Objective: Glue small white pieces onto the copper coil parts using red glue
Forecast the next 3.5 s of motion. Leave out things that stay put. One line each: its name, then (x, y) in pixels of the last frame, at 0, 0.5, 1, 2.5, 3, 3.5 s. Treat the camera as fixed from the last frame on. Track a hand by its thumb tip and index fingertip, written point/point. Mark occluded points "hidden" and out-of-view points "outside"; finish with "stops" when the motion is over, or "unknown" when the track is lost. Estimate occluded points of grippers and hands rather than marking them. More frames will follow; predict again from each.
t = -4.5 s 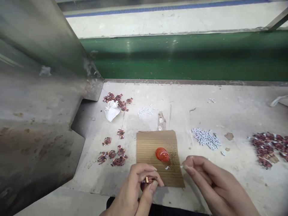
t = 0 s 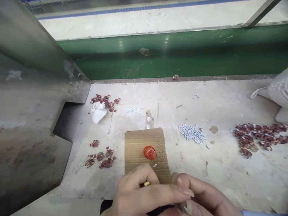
copper coil part: hidden hidden (111, 177) (142, 203) (147, 209) (139, 175)
small white piece: hidden hidden (153, 171) hidden (158, 206) (159, 178)

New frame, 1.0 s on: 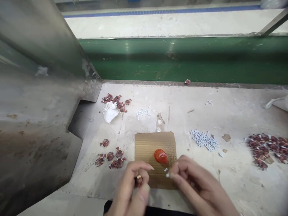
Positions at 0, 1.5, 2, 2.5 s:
copper coil part: (139, 179) (179, 209) outside (171, 180)
small white piece: (168, 175) hidden (183, 214) (177, 184)
left hand: (145, 186)/(151, 172) outside/(189, 207) outside (168, 209)/(162, 186)

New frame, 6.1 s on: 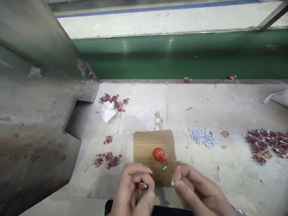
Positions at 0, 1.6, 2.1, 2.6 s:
copper coil part: (143, 186) (165, 205) (168, 213) (166, 194)
small white piece: hidden hidden (175, 209) (176, 194)
left hand: (150, 191)/(153, 176) outside/(161, 208) outside outside/(145, 187)

